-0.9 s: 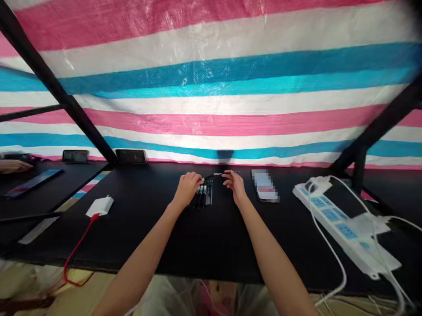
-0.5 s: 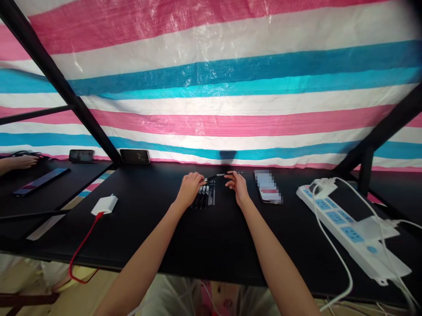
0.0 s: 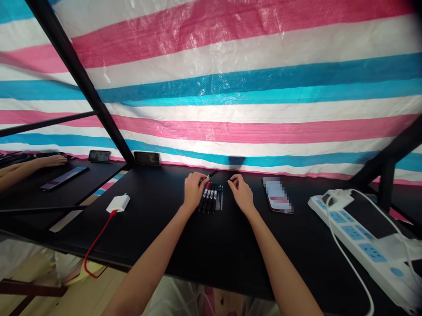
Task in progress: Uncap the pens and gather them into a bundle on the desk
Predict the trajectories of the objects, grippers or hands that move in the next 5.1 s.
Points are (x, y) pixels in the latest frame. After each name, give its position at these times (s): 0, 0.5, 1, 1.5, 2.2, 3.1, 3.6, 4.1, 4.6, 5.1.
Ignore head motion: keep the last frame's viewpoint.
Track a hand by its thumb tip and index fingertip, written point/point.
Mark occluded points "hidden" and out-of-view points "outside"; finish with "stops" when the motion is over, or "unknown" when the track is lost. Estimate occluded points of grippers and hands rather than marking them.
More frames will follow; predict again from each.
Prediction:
black pen: (208, 178) (186, 180) (176, 184) stops
red pen: (204, 196) (204, 196) (208, 192) (198, 186) (212, 186) (194, 180) (181, 180) stops
thin pen refill: hidden hidden hidden (227, 192) (233, 181) hidden hidden hidden hidden hidden
thin pen refill: hidden hidden hidden hidden hidden hidden hidden (224, 200) (224, 200) (225, 190)
left hand: (207, 180)/(206, 180) (186, 181)/(183, 180) (208, 191)/(205, 193) (200, 185)/(197, 186) (212, 186)/(211, 186) (200, 178)/(198, 178) (184, 181)/(184, 180) (210, 190)/(204, 192) (206, 192)/(202, 194) (211, 188)/(205, 191)
right hand: (229, 182)/(231, 181) (225, 194)/(228, 197) (225, 196)/(227, 196) (230, 197)/(231, 196) (241, 181)/(238, 181) (224, 191)/(229, 187) (228, 197)/(230, 196) (230, 197)/(231, 195) (228, 194)/(231, 197) (226, 191)/(225, 194)

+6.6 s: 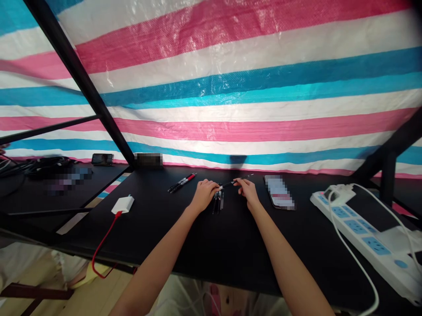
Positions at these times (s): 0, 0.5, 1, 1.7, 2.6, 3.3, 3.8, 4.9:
black pen: (220, 188) (210, 177) (190, 182) stops
black pen: (216, 200) (216, 200) (216, 200) (213, 195) (217, 186) (220, 188) (220, 187) (195, 184)
thin pen refill: hidden hidden hidden (223, 197) (231, 186) (241, 181) (240, 181) hidden
left hand: (219, 189)/(219, 190) (210, 178)/(211, 179) (191, 181)/(189, 178) (215, 197)/(211, 198) (217, 187)/(217, 186) (220, 189)/(220, 188) (220, 189)/(221, 188) (197, 181)/(194, 183)
right hand: (238, 179)/(234, 181) (232, 182)/(228, 182) (227, 191)/(231, 196) (224, 196)/(228, 195) (231, 185)/(230, 190) (243, 180)/(241, 180) (244, 179)/(241, 180) (218, 197)/(219, 198)

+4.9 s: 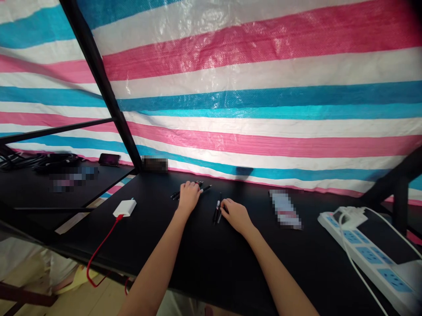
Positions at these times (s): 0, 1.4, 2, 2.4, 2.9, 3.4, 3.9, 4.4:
black pen: (217, 210) (218, 203) (217, 198) (219, 187) (222, 188) (232, 197) (229, 197) (226, 196)
thin pen refill: (220, 214) hidden hidden (217, 205) (240, 185) (249, 187) stops
left hand: (203, 189)/(199, 190) (220, 199)/(217, 199) (217, 201)/(216, 200) (221, 191)/(222, 193) (222, 191)/(226, 190) (227, 198)/(232, 200) (227, 199)/(231, 199) (227, 198)/(230, 196)
right hand: (223, 207)/(224, 208) (221, 207)/(220, 200) (229, 202)/(228, 198) (219, 202)/(218, 204) (233, 192)/(232, 194) (247, 188)/(244, 188) stops

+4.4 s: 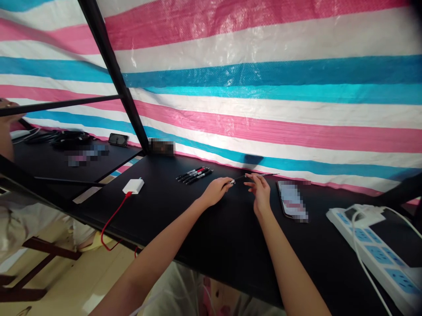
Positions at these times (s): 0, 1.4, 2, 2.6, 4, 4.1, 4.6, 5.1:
black pen: (232, 183) (234, 184) (233, 184) (235, 184) (214, 177) (211, 176) (207, 174) (203, 176)
left hand: (232, 185)/(235, 184) (232, 187)/(235, 186) (232, 186)/(234, 188) (234, 186)/(236, 187) (216, 177)/(215, 177) (211, 177)/(210, 177) (208, 176)/(209, 173) (227, 188)/(230, 184)
right hand: (255, 176)/(252, 175) (253, 176)/(250, 176) (253, 177)/(249, 177) (254, 176)/(249, 177) (253, 177)/(247, 174) (251, 178)/(247, 175) (247, 180)/(242, 177) (242, 185)/(237, 186)

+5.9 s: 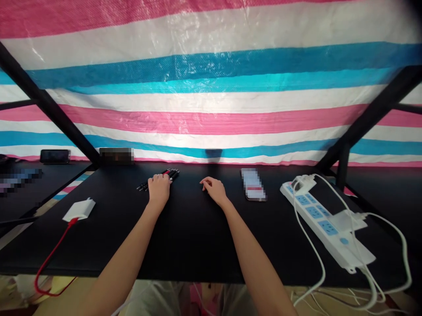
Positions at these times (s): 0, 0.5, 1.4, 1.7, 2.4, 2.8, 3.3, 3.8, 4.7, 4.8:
black pen: (159, 180) (159, 180) (159, 180) (159, 180) (159, 180) (159, 180) (159, 180) (159, 180) (171, 176) (173, 176)
black pen: (163, 181) (163, 181) (163, 181) (163, 181) (172, 178) (188, 177) (194, 184) (187, 186) (194, 195) (194, 195)
black pen: (170, 180) (197, 182) (195, 183) (197, 194) stops
thin pen refill: hidden hidden hidden hidden hidden hidden hidden (219, 187) (203, 197) (203, 197)
thin pen refill: hidden hidden (214, 189) (202, 197) stops
left hand: (172, 180)/(169, 179) (198, 185)/(196, 182) (198, 185)/(190, 192) (191, 182)/(187, 184) (171, 182)/(168, 181) (183, 179)/(185, 178) (195, 185)/(193, 185) (191, 187)/(185, 193) (181, 181)/(179, 181) (170, 179)/(166, 177)
right hand: (206, 183)/(202, 185) (210, 173)/(203, 172) (214, 173)/(211, 181) (204, 184)/(205, 176) (206, 184)/(201, 178) (204, 178)/(200, 174) (210, 173)/(204, 172) (220, 170)/(217, 176) (205, 185)/(201, 180) (205, 185)/(202, 180)

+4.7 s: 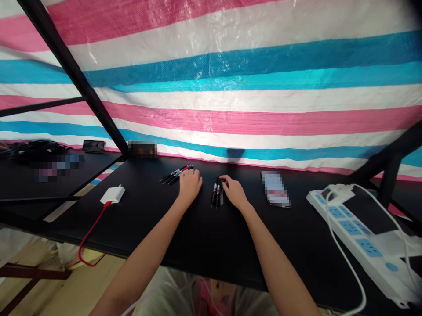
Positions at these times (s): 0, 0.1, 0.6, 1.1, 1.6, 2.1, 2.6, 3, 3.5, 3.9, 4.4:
red pen: (176, 175) (176, 175) (176, 175) (176, 175) (176, 175) (176, 175) (176, 175) (176, 175) (176, 175) (179, 173) (209, 175)
black pen: (192, 172) (193, 172) (200, 170) (216, 179) (201, 176) (213, 188) (212, 188) (211, 189) stops
left hand: (201, 178)/(199, 177) (191, 175)/(187, 173) (201, 173)/(198, 174) (215, 181)/(214, 179) (205, 179)/(198, 184) (214, 185)/(210, 186) (213, 183)/(207, 185) (213, 190)/(207, 190) (212, 182)/(207, 188) (180, 173)/(177, 172) (209, 177)/(207, 175)
right hand: (225, 183)/(221, 179) (225, 184)/(221, 179) (226, 177)/(225, 171) (231, 173)/(225, 169) unknown

